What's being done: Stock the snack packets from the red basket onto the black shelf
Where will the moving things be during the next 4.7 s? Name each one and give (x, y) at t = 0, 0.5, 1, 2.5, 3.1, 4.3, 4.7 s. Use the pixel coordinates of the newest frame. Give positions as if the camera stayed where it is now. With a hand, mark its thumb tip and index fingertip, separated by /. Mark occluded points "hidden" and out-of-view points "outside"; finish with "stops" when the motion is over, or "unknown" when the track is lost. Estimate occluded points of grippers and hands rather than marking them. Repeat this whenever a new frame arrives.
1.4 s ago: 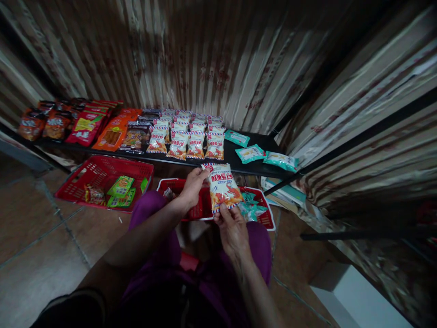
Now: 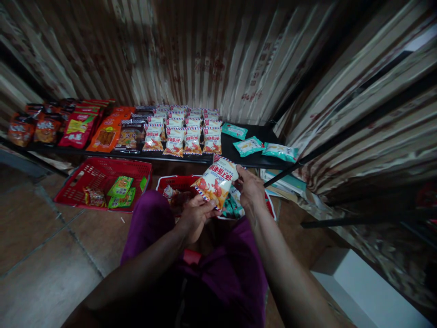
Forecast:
white snack packet with striped edges: (216, 183) (220, 189) (219, 185) (206, 189) (216, 200) (202, 187) (210, 190)
left hand: (218, 200)/(216, 196) (208, 190)/(209, 183) (217, 199)/(215, 182) (196, 170)/(198, 173) (202, 181)/(204, 181) (205, 200)/(204, 196) (202, 199)/(206, 188)
right hand: (236, 165)/(236, 169) (233, 168)/(235, 183) (233, 169)/(229, 175) (217, 207)/(220, 201) (226, 178)/(224, 180) (213, 194)/(210, 180) unknown

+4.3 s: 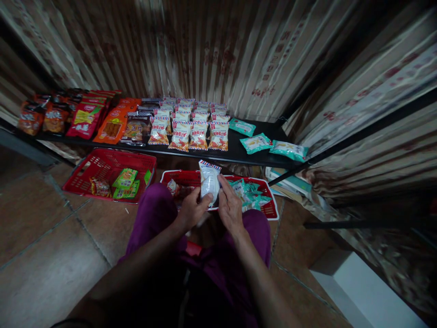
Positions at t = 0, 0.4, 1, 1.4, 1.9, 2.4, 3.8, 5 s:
white snack packet with striped edges: (209, 183) (217, 186) (218, 188) (218, 185) (210, 176) (208, 162) (211, 137) (203, 138)
left hand: (211, 195)/(210, 191) (209, 194)/(213, 184) (207, 198)/(217, 185) (209, 192)/(208, 183) (203, 184)/(201, 176) (201, 171)/(199, 163) (204, 150)/(202, 136) (200, 151)/(200, 138)

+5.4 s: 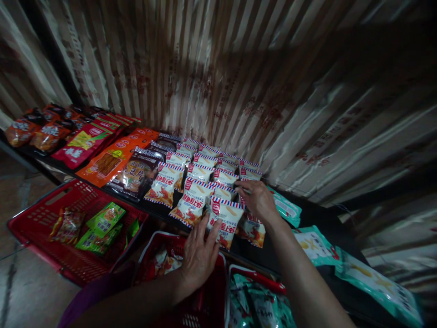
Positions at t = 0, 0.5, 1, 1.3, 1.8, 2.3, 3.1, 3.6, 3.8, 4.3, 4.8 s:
white snack packet with striped edges: (224, 221) (224, 215) (224, 209) (225, 204) (225, 199) (222, 202) (217, 205) (222, 203) (227, 207) (229, 203) (230, 203)
left hand: (212, 241)/(219, 221) (212, 234)/(220, 216) (212, 230)/(222, 213) (211, 226)/(221, 210) (214, 220)/(223, 205) (216, 221)/(224, 205) (213, 229)/(220, 209) (216, 229)/(224, 210) (217, 230)/(225, 211) (218, 227)/(226, 209) (219, 226)/(227, 208)
right hand: (238, 188)/(234, 185) (233, 186)/(228, 185) (233, 181)/(229, 180) (234, 179)/(231, 178) (234, 175)/(230, 175) (227, 194)/(226, 183) (224, 197)/(221, 184) (240, 220)/(251, 204) (243, 233)/(264, 221) (240, 218)/(253, 205) (239, 211)/(252, 202)

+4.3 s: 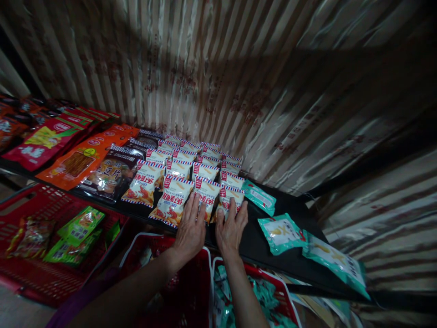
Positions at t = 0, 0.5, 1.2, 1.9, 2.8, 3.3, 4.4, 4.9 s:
white snack packet with striped edges: (205, 198) (207, 198) (203, 200) (190, 202) stops
left hand: (199, 222)/(207, 204) (201, 222)/(208, 203) (198, 228)/(206, 210) (167, 222)/(176, 205) (169, 214)/(173, 195) (169, 214)/(174, 194) (151, 217)/(144, 193) (153, 209)/(143, 188)
right hand: (221, 212)/(232, 199) (220, 206)/(232, 196) (216, 219)/(233, 205) (173, 185)/(175, 170) (166, 174)/(170, 164) (167, 173)/(171, 163) (133, 176)/(134, 167) (136, 180)/(135, 169)

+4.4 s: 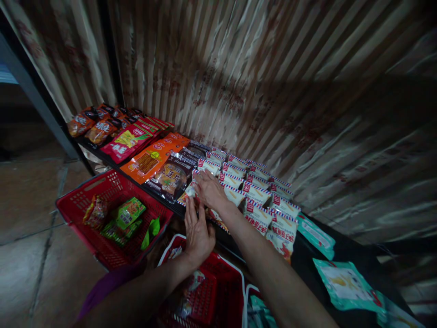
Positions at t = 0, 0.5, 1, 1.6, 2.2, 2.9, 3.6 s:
left hand: (205, 226)/(200, 202) (206, 218)/(199, 197) (207, 216)/(199, 196) (219, 212)/(207, 194) (217, 216)/(207, 199) (147, 161)/(151, 152) (154, 149)/(155, 144)
right hand: (195, 185)/(194, 176) (194, 188)/(193, 177) (196, 189)/(193, 178) (211, 191)/(205, 182) (210, 197)/(204, 187) (159, 163)/(162, 159) (143, 158)/(157, 158)

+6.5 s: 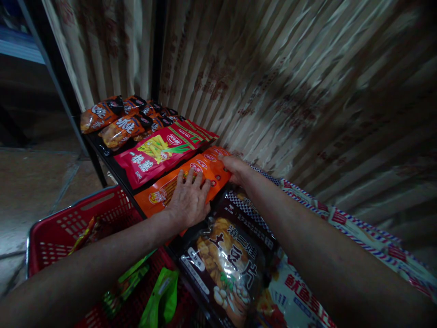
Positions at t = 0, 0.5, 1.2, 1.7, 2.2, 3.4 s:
left hand: (210, 203)/(210, 182) (208, 200)/(208, 179) (210, 201)/(208, 180) (252, 261)/(251, 229) (282, 321)/(268, 264) (264, 273)/(258, 233)

